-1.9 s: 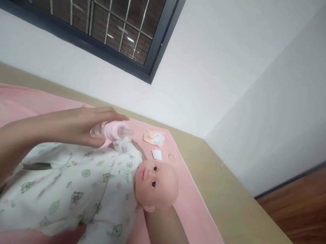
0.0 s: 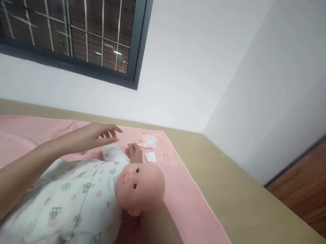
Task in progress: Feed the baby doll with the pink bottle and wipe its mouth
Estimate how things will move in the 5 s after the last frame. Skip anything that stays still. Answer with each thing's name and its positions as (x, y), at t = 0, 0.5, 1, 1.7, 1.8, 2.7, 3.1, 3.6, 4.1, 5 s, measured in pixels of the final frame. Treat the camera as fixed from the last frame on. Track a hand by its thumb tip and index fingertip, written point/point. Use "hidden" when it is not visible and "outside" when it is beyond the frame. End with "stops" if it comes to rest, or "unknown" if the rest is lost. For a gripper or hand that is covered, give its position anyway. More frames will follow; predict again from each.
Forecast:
baby doll in white pajamas: (79, 197) (86, 204) (87, 207) (93, 204) (88, 203) stops
folded white wipe: (150, 157) (150, 157) (151, 156) (153, 153) (152, 156) (138, 141) (120, 173) (124, 181) (124, 178) (131, 171)
left hand: (119, 138)/(120, 133) (158, 160)/(145, 167) (161, 166)/(152, 174) (163, 165)/(155, 171) (160, 157)/(155, 158) (147, 150)/(146, 143) (130, 173)/(128, 175) (129, 181)/(129, 184) (128, 177)/(128, 181) (133, 171)/(133, 175)

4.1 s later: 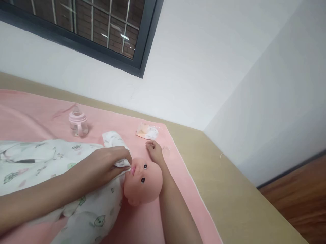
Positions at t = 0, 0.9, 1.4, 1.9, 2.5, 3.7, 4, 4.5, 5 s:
folded white wipe: (122, 165) (131, 160) (132, 166) (134, 159) (125, 169) (133, 155) (132, 158) (134, 160) (129, 146)
left hand: (126, 165)/(126, 169) (132, 160)/(132, 164) (135, 167)/(134, 168) (135, 160)/(135, 165) (131, 171)/(132, 170) (134, 157)/(133, 156) (135, 159)/(135, 156) (135, 163)/(136, 161) (132, 147)/(133, 141)
right hand: (148, 146)/(146, 145) (148, 145)/(146, 144) (148, 146)/(146, 144) (148, 146)/(146, 145) (148, 146)/(146, 145) (148, 146)/(146, 145) (148, 147)/(146, 145) (148, 146)/(146, 145) (150, 139)/(147, 138)

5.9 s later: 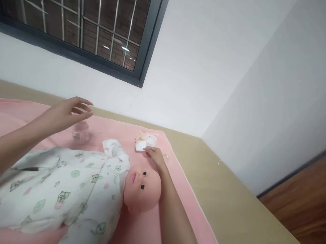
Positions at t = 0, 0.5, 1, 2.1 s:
pink baby bottle: (80, 131) (80, 130) (85, 128) (109, 149)
clear bottle cap: hidden hidden (172, 154) (122, 138)
left hand: (95, 113)/(92, 107) (80, 121)/(77, 113) (90, 127)/(87, 117) (111, 155)/(114, 124)
right hand: (147, 148)/(143, 150) (160, 149)/(158, 146) (163, 158)/(170, 150) (109, 149)/(123, 125)

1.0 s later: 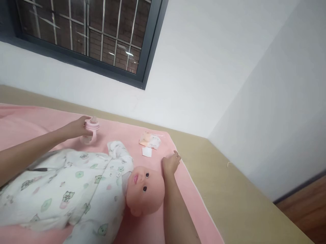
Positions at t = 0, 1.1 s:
pink baby bottle: (90, 130) (111, 149)
clear bottle cap: (177, 155) (121, 138)
left hand: (95, 129)/(92, 119) (113, 155)/(116, 125)
right hand: (167, 160)/(174, 151) (110, 149)/(123, 126)

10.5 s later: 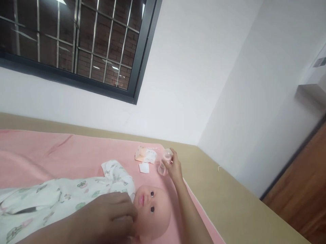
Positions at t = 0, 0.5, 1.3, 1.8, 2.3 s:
pink baby bottle: (165, 164) (120, 171) (75, 149) (69, 159) (67, 159)
clear bottle cap: (169, 155) (137, 158) (171, 159) (165, 170) (165, 169)
right hand: (164, 160)/(170, 149) (121, 177)/(139, 144) (165, 162)/(173, 155) (162, 174)/(165, 163) (163, 169)/(167, 162)

